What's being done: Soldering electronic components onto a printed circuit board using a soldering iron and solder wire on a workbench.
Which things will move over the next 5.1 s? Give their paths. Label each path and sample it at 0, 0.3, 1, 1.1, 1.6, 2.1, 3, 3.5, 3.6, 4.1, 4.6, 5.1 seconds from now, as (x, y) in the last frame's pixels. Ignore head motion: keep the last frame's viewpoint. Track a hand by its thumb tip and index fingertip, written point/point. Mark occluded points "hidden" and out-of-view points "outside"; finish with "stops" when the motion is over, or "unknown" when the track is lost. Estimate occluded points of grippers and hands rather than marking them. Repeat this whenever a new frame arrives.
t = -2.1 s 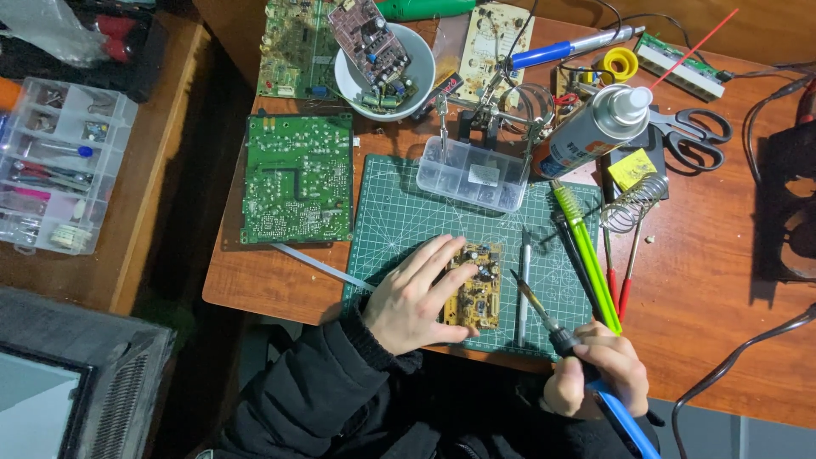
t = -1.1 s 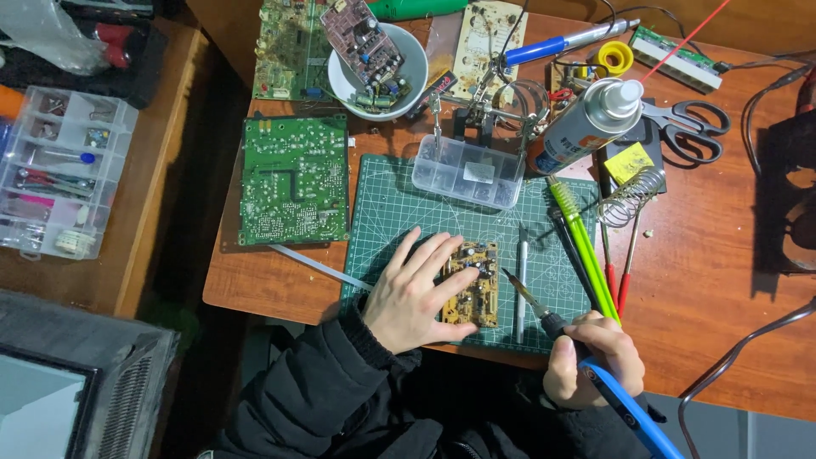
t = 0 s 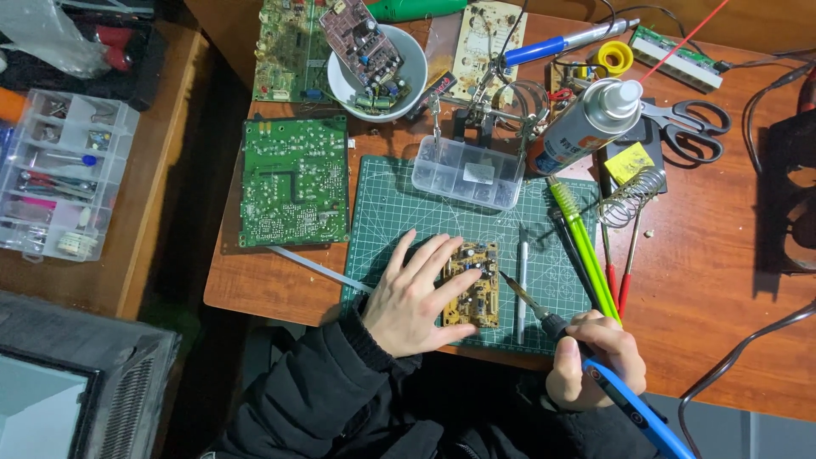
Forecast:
blue soldering iron with display: (587, 358) (585, 357) (586, 357) (586, 358) (588, 358) (586, 358) (593, 363) (584, 363) (583, 366) (560, 366) (554, 362) (558, 359)
left hand: (475, 330)/(476, 269) (474, 329)/(476, 271) (475, 330)/(477, 274) (474, 331)/(477, 274) (476, 333)/(474, 273) (476, 332)/(477, 272) (478, 340)/(481, 260) (469, 357)/(476, 264) (473, 339)/(470, 254) (470, 306)/(458, 242) stops
right hand: (572, 337)/(574, 333) (570, 338)/(574, 332) (569, 338)/(573, 332) (569, 339)/(575, 331) (572, 337)/(575, 333) (566, 334)/(568, 328) (573, 335)/(574, 326) (563, 341)/(568, 330) (562, 345)/(567, 333) (531, 345)/(535, 339) (523, 334)/(530, 330) (525, 329)/(536, 332)

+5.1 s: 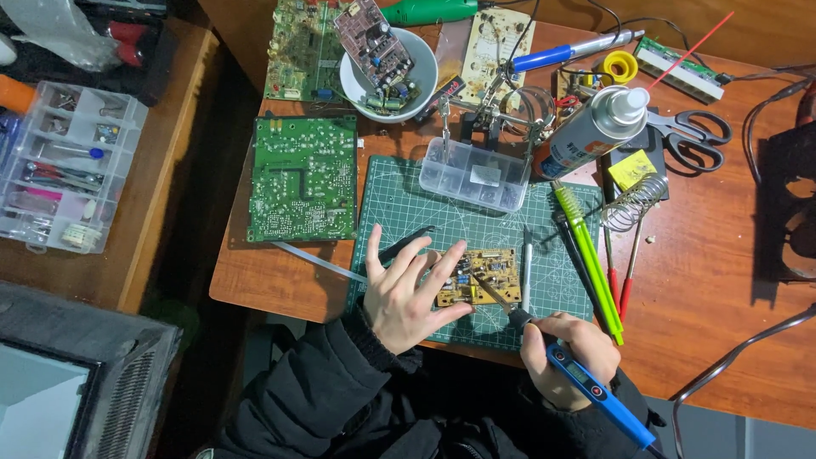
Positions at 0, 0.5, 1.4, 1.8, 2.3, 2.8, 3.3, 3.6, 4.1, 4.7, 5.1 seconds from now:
blue soldering iron with display: (558, 358) (557, 357) (569, 362) (579, 362) (579, 365) (568, 364) (562, 361) (563, 360) (562, 361) (555, 361) (562, 365)
left hand: (477, 307)/(460, 243) (476, 306)/(460, 245) (471, 304)/(465, 250) (473, 304)/(472, 256) (482, 313)/(472, 254) (480, 325)/(475, 256) (479, 313)/(477, 258) stops
right hand: (526, 328)/(538, 332) (523, 327)/(535, 329) (545, 330)/(555, 333) (561, 334)/(566, 333) (560, 332)/(562, 338) (542, 333)/(547, 339) (530, 336)/(533, 332) (531, 335)/(534, 329) (530, 340)/(531, 333) (523, 342)/(524, 330) (527, 348)/(529, 335)

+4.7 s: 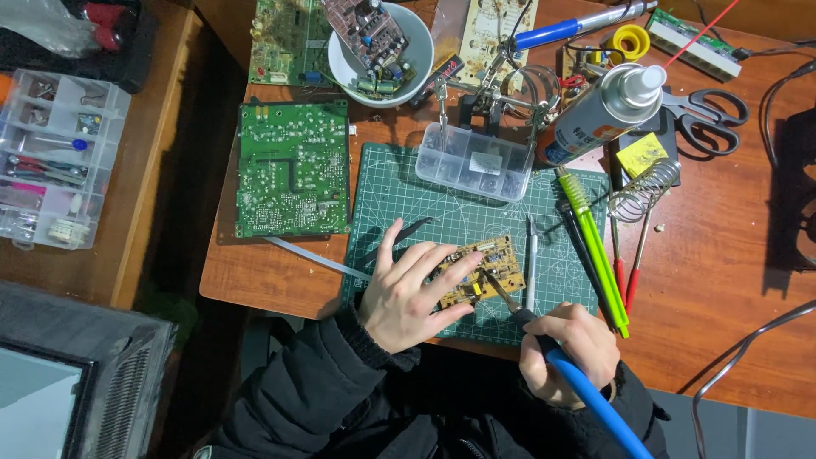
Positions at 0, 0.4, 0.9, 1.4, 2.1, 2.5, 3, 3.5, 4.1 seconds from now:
blue soldering iron with display: (560, 361) (567, 366) (582, 367) stops
small yellow-brown circuit board: (478, 273) (478, 274) (479, 274) (479, 276) (475, 274) (471, 277) (470, 287) (467, 303) (472, 277)
left hand: (474, 303)/(477, 254) (476, 305)/(476, 255) (473, 304)/(475, 253) (467, 297)/(483, 272) (467, 296)/(475, 269) (484, 328)/(476, 256) (485, 336)/(478, 267) (456, 346)/(489, 292) (478, 327)/(467, 274)
right hand: (526, 342)/(527, 328) (531, 348)/(532, 333) (559, 344)/(564, 338) (566, 348)/(569, 343) (569, 350)/(571, 343) stops

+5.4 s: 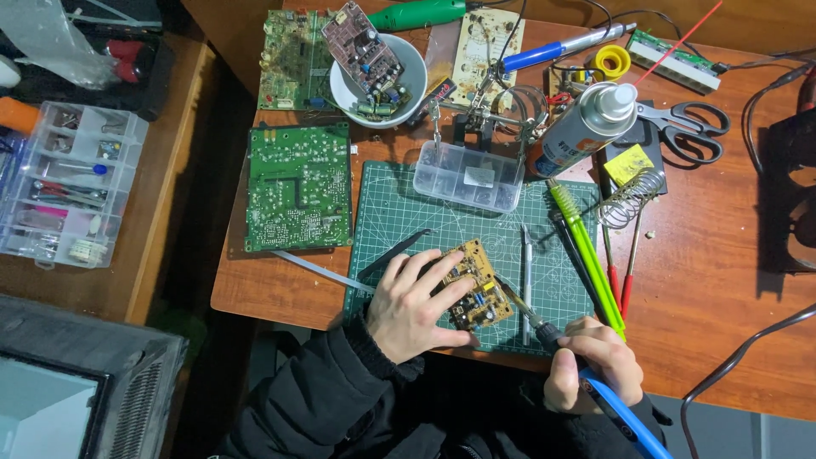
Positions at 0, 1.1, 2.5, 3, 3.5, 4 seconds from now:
blue soldering iron with display: (581, 371) (565, 367) (638, 334) (647, 348) (632, 309) (645, 278)
small yellow-brown circuit board: (472, 286) (471, 286) (476, 261) (468, 250) stops
black curved tweezers: (393, 252) (393, 252) (393, 252) (393, 252) (393, 252) (416, 232)
left hand: (472, 337)/(468, 280) (489, 343)/(482, 271) (487, 307)/(498, 258) (472, 289)/(502, 275) (463, 297)/(470, 271) (403, 246)/(409, 226)
right hand: (565, 351)/(567, 341) (531, 337)/(531, 331) (605, 308)/(624, 289) (617, 326)/(636, 302) (610, 290)/(628, 274) (621, 280)/(657, 246)

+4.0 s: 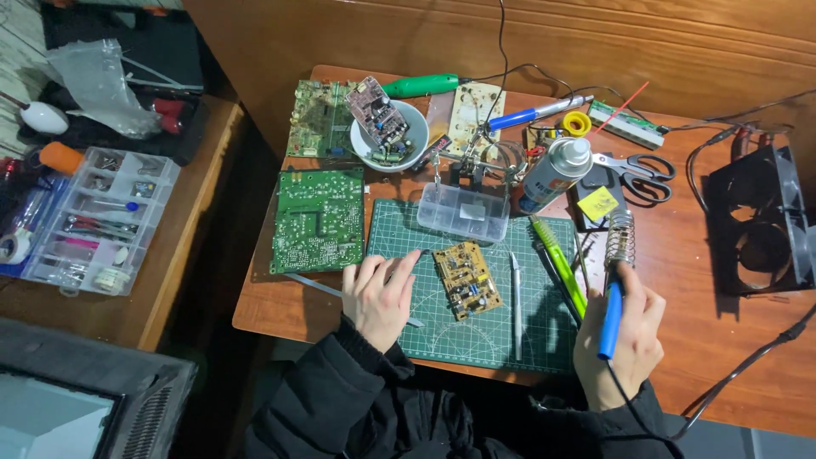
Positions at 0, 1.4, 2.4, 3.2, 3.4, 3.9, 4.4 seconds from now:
silver craft knife: (516, 306) (520, 305) (520, 317) (526, 331) (534, 342) (511, 371) (496, 379)
translucent glue stick: (345, 295) (345, 295) (358, 305) (387, 326) (386, 328) (381, 337) (380, 337)
black curved tweezers: (422, 254) (414, 289) (399, 283) stops
left hand: (409, 269)/(415, 250) (409, 290)/(428, 287) (443, 326)/(432, 326) (477, 322)/(465, 316) (473, 320)/(461, 321) (464, 321)/(452, 329) (459, 319)/(456, 318)
right hand: (595, 293)/(622, 263) (514, 309)/(526, 308) (520, 322)/(515, 295) (515, 332)/(514, 306) (529, 346)/(519, 318) (492, 358)/(511, 382) (480, 364)/(495, 380)

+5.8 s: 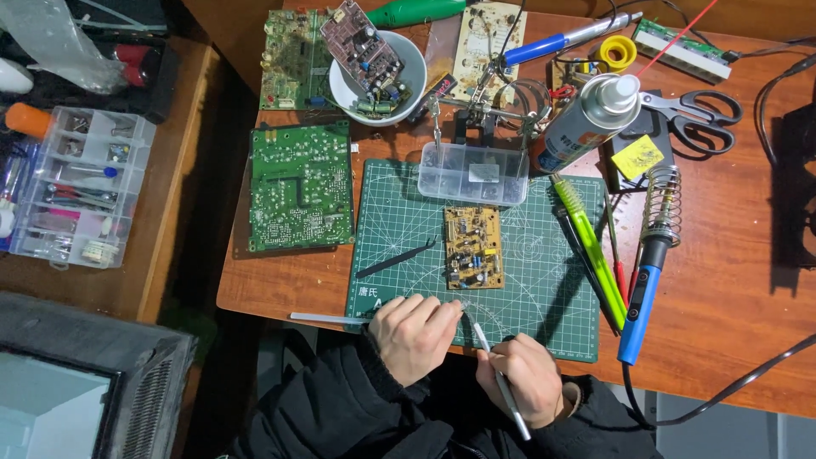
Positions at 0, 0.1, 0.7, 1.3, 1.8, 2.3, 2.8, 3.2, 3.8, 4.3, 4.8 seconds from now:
silver craft knife: (497, 372) (498, 373) (498, 375) (490, 374) (486, 368) (480, 362) (497, 366) (509, 360) (517, 353) stops
translucent glue stick: (374, 321) (373, 321) (373, 319) (377, 322) (375, 325) (378, 324) (357, 310) (352, 300) stops
black curved tweezers: (395, 259) (395, 259) (395, 259) (395, 259) (395, 259) (395, 259) (395, 259) (415, 251) (446, 296) (456, 306) (452, 293)
left hand: (462, 302)/(446, 319) (462, 300)/(441, 326) (462, 302)/(442, 326) (459, 310)/(456, 312) (459, 308)/(457, 310) (463, 317)/(457, 310) (439, 288)/(430, 296) (415, 260)/(417, 255) (460, 302)/(471, 288) (467, 311)/(476, 291) (459, 297)/(462, 285)
right hand: (477, 355)/(493, 366) (478, 356)/(492, 366) (477, 354)/(494, 368) (472, 349)/(492, 371) (470, 343)/(490, 368) (467, 337)/(489, 368) (476, 350)/(486, 353) (490, 347)/(504, 348) (495, 340)/(506, 329) stops

